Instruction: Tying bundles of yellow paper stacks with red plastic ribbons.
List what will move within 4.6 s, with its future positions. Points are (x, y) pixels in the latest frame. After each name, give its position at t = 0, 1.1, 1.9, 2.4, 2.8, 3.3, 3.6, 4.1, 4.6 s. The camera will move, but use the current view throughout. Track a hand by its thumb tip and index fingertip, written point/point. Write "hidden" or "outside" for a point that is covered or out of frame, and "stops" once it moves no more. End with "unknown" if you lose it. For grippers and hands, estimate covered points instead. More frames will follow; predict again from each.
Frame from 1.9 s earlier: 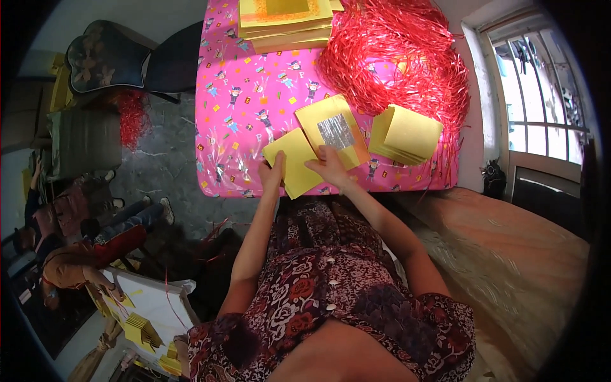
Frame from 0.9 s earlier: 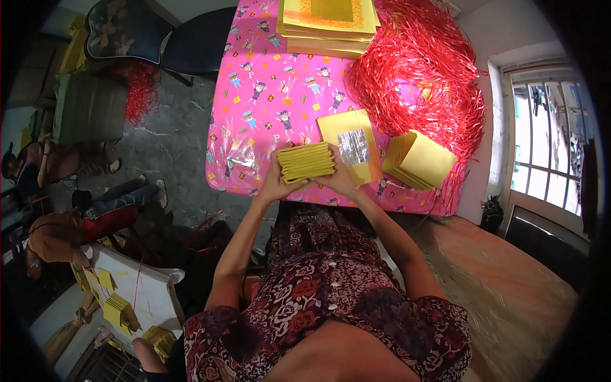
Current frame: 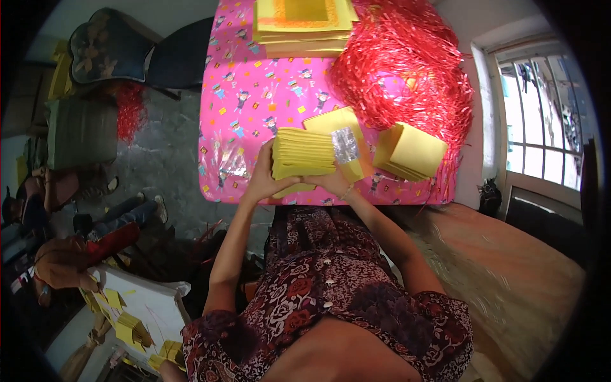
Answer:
stack of folded yellow paper: (304, 157) (401, 160) (406, 142) (406, 142) (409, 143) (400, 141) (403, 145) (410, 145) (398, 154)
stack of folded yellow paper: (411, 152) (411, 152) (411, 152) (392, 171) (394, 174) (386, 170) (397, 184) (405, 181) (391, 170)
left hand: (299, 180)/(280, 140) (427, 162)/(412, 124) (377, 169)/(368, 171) (386, 160)/(379, 166) (386, 162)/(379, 167) (382, 160)/(374, 166) (381, 160)/(375, 163) (412, 156)/(403, 147) (400, 163)/(390, 155)
right hand: (303, 179)/(306, 157) (436, 160)/(417, 135) (432, 136)/(416, 134) (427, 137)/(412, 137) (431, 135)/(415, 136) (419, 133)/(405, 130) (419, 142)/(408, 140) (423, 146)/(414, 135) (415, 150)/(406, 153)

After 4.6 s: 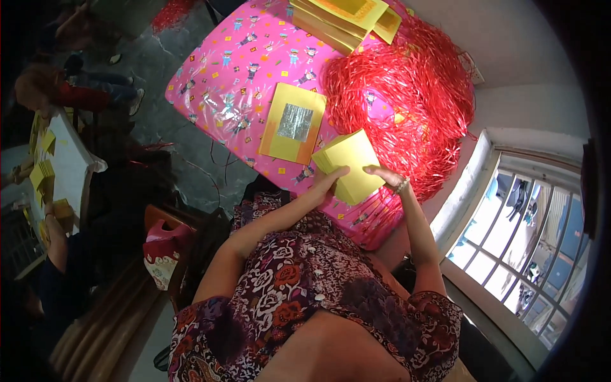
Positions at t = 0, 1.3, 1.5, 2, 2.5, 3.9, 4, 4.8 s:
stack of folded yellow paper: (351, 166) (334, 162) (331, 163) (327, 162) (322, 159) (326, 156) (326, 156) (316, 160)
left hand: (345, 171)/(342, 161) (332, 153)/(336, 156) (330, 153)/(335, 156) (330, 148)/(335, 152) (330, 149)/(336, 154) (320, 112)/(320, 119) (319, 103)/(319, 109) (340, 127)/(333, 136)
right hand: (366, 168)/(359, 169) (352, 156)/(336, 157) (354, 155)/(335, 156) (354, 154)/(334, 152) (348, 152)/(334, 147) (376, 189)/(365, 179) (371, 196)/(361, 185) (349, 204)/(341, 177)

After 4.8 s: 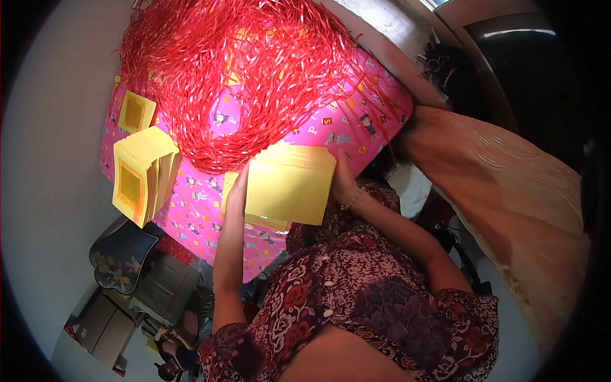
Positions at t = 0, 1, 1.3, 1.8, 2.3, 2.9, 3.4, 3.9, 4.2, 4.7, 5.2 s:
stack of folded yellow paper: (289, 185) (295, 189) (297, 189) (302, 194) (300, 194) (295, 195) (287, 204) (294, 194) (290, 194) (259, 232) (259, 232)
red plastic ribbon strand: hidden hidden hidden hidden hidden hidden hidden hidden hidden (231, 132) (171, 151)
left hand: (255, 158)/(267, 159) (248, 181)/(264, 172) (259, 195)/(270, 180) (276, 190)/(289, 175) (280, 181)/(294, 165) (271, 185)/(284, 162) (281, 182)/(290, 160) (283, 183)/(295, 161) (286, 178)/(294, 159) (229, 169)/(226, 159) (135, 199)/(134, 194)
right hand: (341, 148)/(310, 154) (318, 132)/(310, 139) (267, 141)/(274, 162) (272, 156)/(280, 151) (275, 150)/(281, 172) (283, 132)/(286, 148) (293, 133)/(298, 147) (314, 122)/(313, 123) (312, 98)/(305, 110) (229, 133)/(228, 124) (202, 105)/(205, 98)

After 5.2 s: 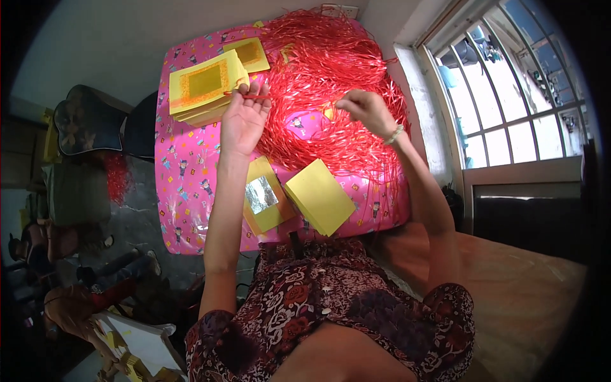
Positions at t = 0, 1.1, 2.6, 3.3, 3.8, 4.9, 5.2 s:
stack of folded yellow paper: (320, 197) (320, 197) (312, 197) (321, 197) (325, 196) (305, 185) (305, 185)
red plastic ribbon strand: (298, 102) (304, 180) (322, 199) (327, 200) (332, 211) (317, 178) (323, 175)
left hand: (235, 91)/(243, 88) (267, 198)/(273, 191) (289, 207)/(298, 205) (292, 206)/(301, 202) (291, 197)/(299, 189) (308, 185)/(312, 182) (315, 178)/(318, 173)
right hand: (340, 106)/(340, 105) (335, 157)/(333, 162) (327, 176)/(326, 180) (331, 174)/(329, 176) (330, 176)/(326, 176) (325, 173)/(321, 173) (329, 171)/(327, 170)

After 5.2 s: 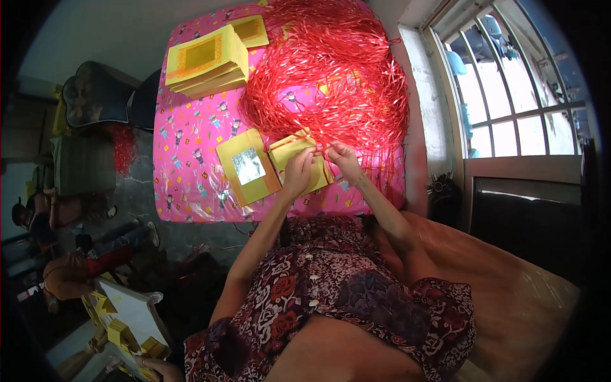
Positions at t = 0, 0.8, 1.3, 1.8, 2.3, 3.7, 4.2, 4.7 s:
red plastic ribbon strand: (321, 153) (312, 146) (318, 148) (323, 147) (326, 147) (311, 158) (304, 162) (304, 165)
left hand: (312, 156)/(316, 150) (320, 160)/(319, 157) (319, 155)/(320, 153) (328, 156)/(322, 156) (325, 152)/(316, 147) (297, 144)/(303, 139) (292, 137)/(299, 134) (283, 128)/(289, 124)
right hand: (328, 149)/(325, 147) (316, 146)/(316, 147) (324, 158)/(321, 142) (319, 131)/(324, 137) (385, 56)/(382, 58) (325, 177)/(325, 181) (314, 194)/(313, 198) (317, 197)/(313, 200)

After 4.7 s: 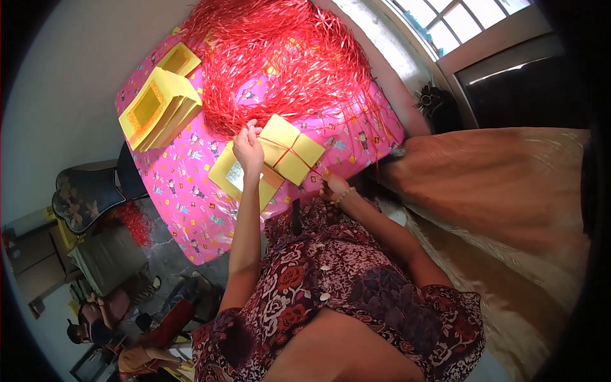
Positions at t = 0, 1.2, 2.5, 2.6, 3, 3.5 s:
stack of folded yellow paper: (290, 150) (286, 159) (314, 170) (316, 169) (313, 169) (293, 159)
red plastic ribbon strand: (290, 150) (283, 157) (314, 168) (315, 167) (312, 168) (292, 153)
left hand: (250, 127)/(254, 122) (255, 138)/(260, 139) (279, 171)/(277, 171) (279, 169)/(269, 167) (276, 169)/(275, 165) (239, 157)/(248, 149)
right hand: (321, 172)/(318, 177) (315, 167)/(314, 170) (338, 153)/(343, 159) (338, 153)/(343, 159) (338, 149)/(340, 153) (323, 126)/(324, 133)

